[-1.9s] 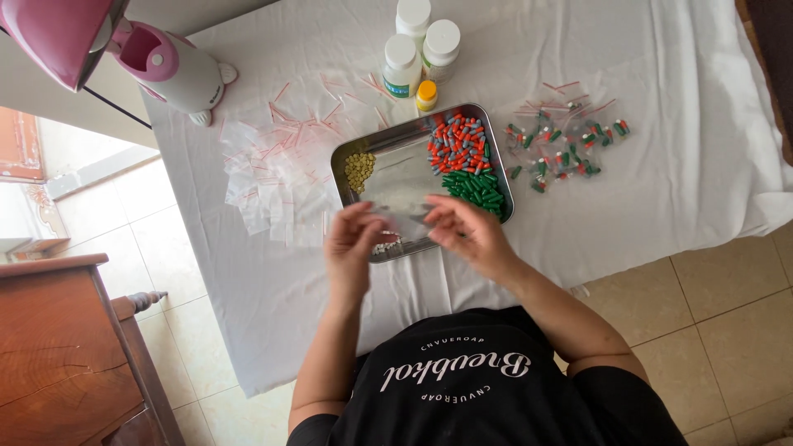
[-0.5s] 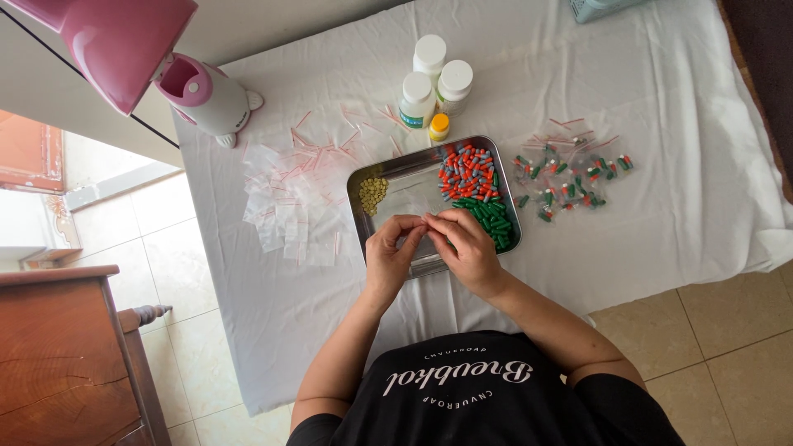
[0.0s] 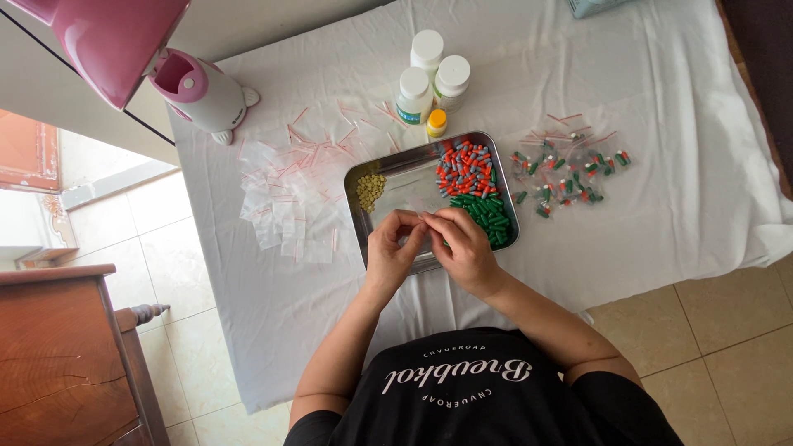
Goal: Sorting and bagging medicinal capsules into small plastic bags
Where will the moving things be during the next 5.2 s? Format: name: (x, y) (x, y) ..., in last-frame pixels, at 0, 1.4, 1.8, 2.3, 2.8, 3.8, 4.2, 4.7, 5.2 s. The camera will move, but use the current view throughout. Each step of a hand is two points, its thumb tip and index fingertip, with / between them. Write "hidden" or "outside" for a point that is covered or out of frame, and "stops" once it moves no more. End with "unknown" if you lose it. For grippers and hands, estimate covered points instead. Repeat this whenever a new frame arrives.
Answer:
small clear zip bag: (419, 228) (424, 238) (431, 244) (422, 256) (403, 252) (416, 243) (419, 243) (404, 234) (406, 231)
left hand: (423, 226)/(423, 223) (427, 239)/(427, 222) (435, 245)/(436, 226) (436, 258)/(435, 245) (417, 252)/(412, 238) (432, 243)/(427, 222) (431, 244)/(428, 227) (414, 237)/(405, 217) (417, 233)/(409, 211)
right hand: (431, 225)/(423, 215) (427, 234)/(425, 229) (435, 237)/(441, 238) (433, 247)/(452, 249) (467, 219)/(467, 213) (437, 237)/(434, 233) (442, 244)/(428, 242) (472, 185)/(462, 173) (439, 186)/(440, 179)

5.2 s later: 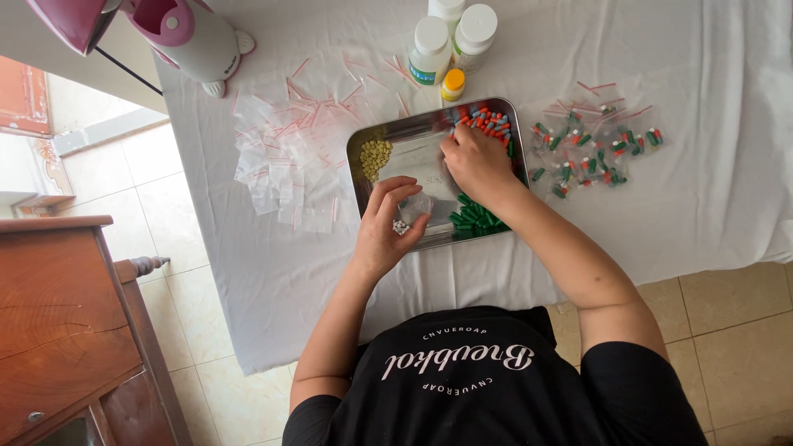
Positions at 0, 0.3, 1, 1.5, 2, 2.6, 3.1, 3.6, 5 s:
small clear zip bag: (414, 208) (414, 204) (413, 202) (356, 206) (353, 207) (370, 210) (359, 213) (360, 214) (411, 222)
orange and grey capsule: hidden hidden (430, 190) hidden hidden hidden hidden hidden (412, 232)
left hand: (425, 212)/(418, 187) (425, 208)/(418, 183) (427, 208)/(417, 184) (371, 209)/(354, 187) (366, 214)/(349, 192) (382, 216)/(369, 192) (371, 218)/(359, 196) (371, 220)/(358, 199) (413, 203)/(413, 200)
right hand: (451, 158)/(453, 150) (454, 155)/(456, 147) (431, 197)/(426, 184) (410, 169)/(406, 163) (388, 149)/(393, 146) (392, 200)/(389, 194) (399, 216)/(395, 213) (391, 205)/(390, 204) (412, 207)/(415, 215)

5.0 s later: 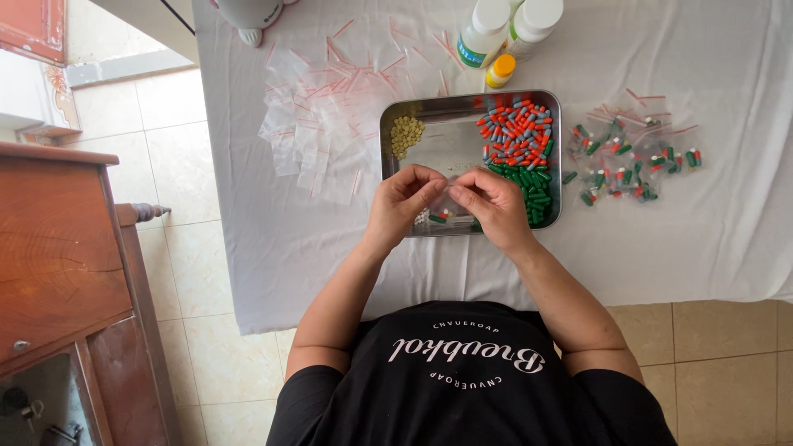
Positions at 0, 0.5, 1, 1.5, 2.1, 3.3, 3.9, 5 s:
small clear zip bag: (442, 203) (458, 209) (465, 210) (549, 182) (654, 136) hidden hidden hidden
small clear zip bag: hidden hidden hidden hidden hidden (341, 178) (453, 188) (439, 163)
green capsule: (437, 219) (455, 220) (498, 203) (538, 188) hidden hidden hidden hidden
orange and grey capsule: (442, 213) (461, 217) hidden hidden hidden hidden hidden hidden
left hand: (448, 184)/(447, 181) (463, 194)/(461, 192) (466, 200)/(459, 198) (434, 184)/(437, 183) (354, 161)/(347, 147) (345, 171)/(335, 167) (466, 191)/(457, 182) (454, 190)/(452, 186)
right hand: (448, 188)/(449, 196) (463, 193)/(462, 200) (471, 195)/(471, 200) (569, 173)/(565, 173) (645, 139)/(659, 122) (484, 181)/(479, 165) (469, 184)/(462, 172) (463, 193)/(457, 169)

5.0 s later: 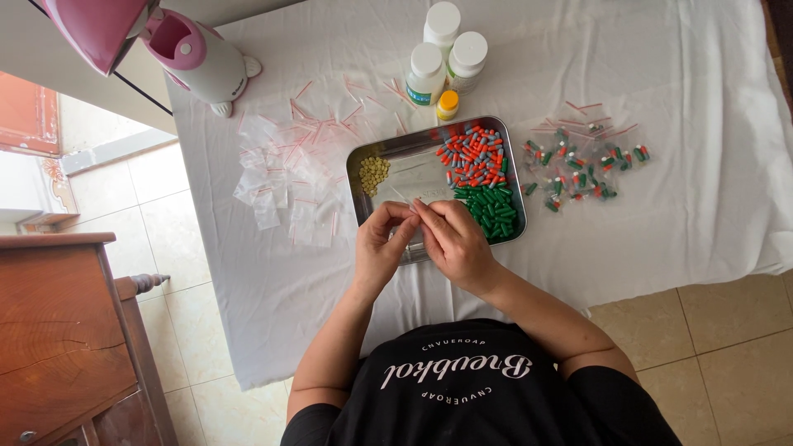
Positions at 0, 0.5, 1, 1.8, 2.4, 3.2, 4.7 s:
small clear zip bag: (399, 198) (415, 223) (422, 225) (434, 219) (428, 224) (394, 213) (412, 218)
left hand: (418, 220)/(416, 217) (418, 221)/(414, 222) (420, 222)/(416, 225) (447, 232)/(441, 193) (443, 229)/(444, 203) (409, 210)/(407, 195) (425, 226)/(421, 203)
right hand: (425, 222)/(414, 201) (423, 227)/(415, 215) (430, 218)/(431, 222) (443, 213)/(440, 208) (441, 211)/(449, 215) (474, 184)/(473, 178) (438, 206)/(436, 197)

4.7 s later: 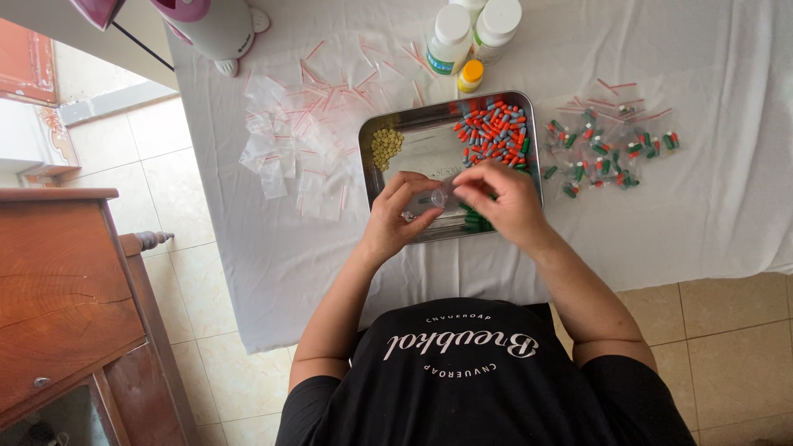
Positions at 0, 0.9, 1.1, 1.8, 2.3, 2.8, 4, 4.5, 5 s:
small clear zip bag: (429, 199) (411, 191) (410, 196) (402, 195) (408, 195) (404, 196) (369, 197) (366, 197) (377, 198)
orange and grey capsule: hidden (434, 176) (429, 191) (390, 203) hidden hidden hidden (353, 208) (366, 205)
left hand: (442, 208)/(440, 184) (426, 201)/(415, 172) (426, 201)/(418, 174) (418, 203)/(408, 177) (422, 201)/(413, 173) (419, 201)/(411, 173) (383, 203)/(369, 176) (382, 202)/(368, 176) (392, 204)/(381, 176)
right hand: (457, 187)/(455, 178) (441, 182)/(438, 170) (429, 193)/(425, 187) (443, 182)/(439, 173) (434, 180)/(434, 173) (427, 188)/(430, 183) (395, 204)/(396, 199) (395, 199)/(396, 193) (404, 183)/(406, 177)

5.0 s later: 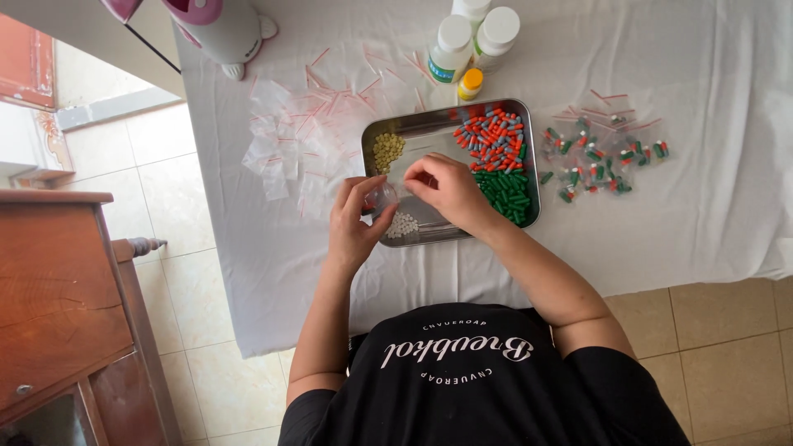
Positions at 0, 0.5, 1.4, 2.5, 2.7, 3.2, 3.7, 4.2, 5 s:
small clear zip bag: (379, 198) (407, 201) (459, 182) (460, 191) (460, 191) (461, 193) (458, 194) (592, 154) hidden
green capsule: hidden (397, 215) (464, 200) (462, 205) (463, 204) (469, 204) (537, 185) (599, 168) hidden
orange and grey capsule: (368, 204) (398, 209) (455, 193) (456, 204) (456, 201) (462, 203) (462, 199) (590, 166) hidden
left hand: (393, 204)/(383, 176) (424, 209)/(416, 182) (463, 203)/(457, 177) (464, 180)/(460, 179) (463, 179)/(459, 180) (454, 182)/(454, 180) (453, 186)/(448, 182) (341, 186)/(328, 169) (350, 188)/(339, 181)
right hand: (405, 184)/(408, 178) (425, 195)/(422, 195) (468, 182)/(469, 181) (460, 177)/(461, 182) (461, 178)/(462, 181) (466, 181)/(466, 181) (461, 180)/(464, 180) (607, 134)/(605, 131) (565, 142)/(570, 129)

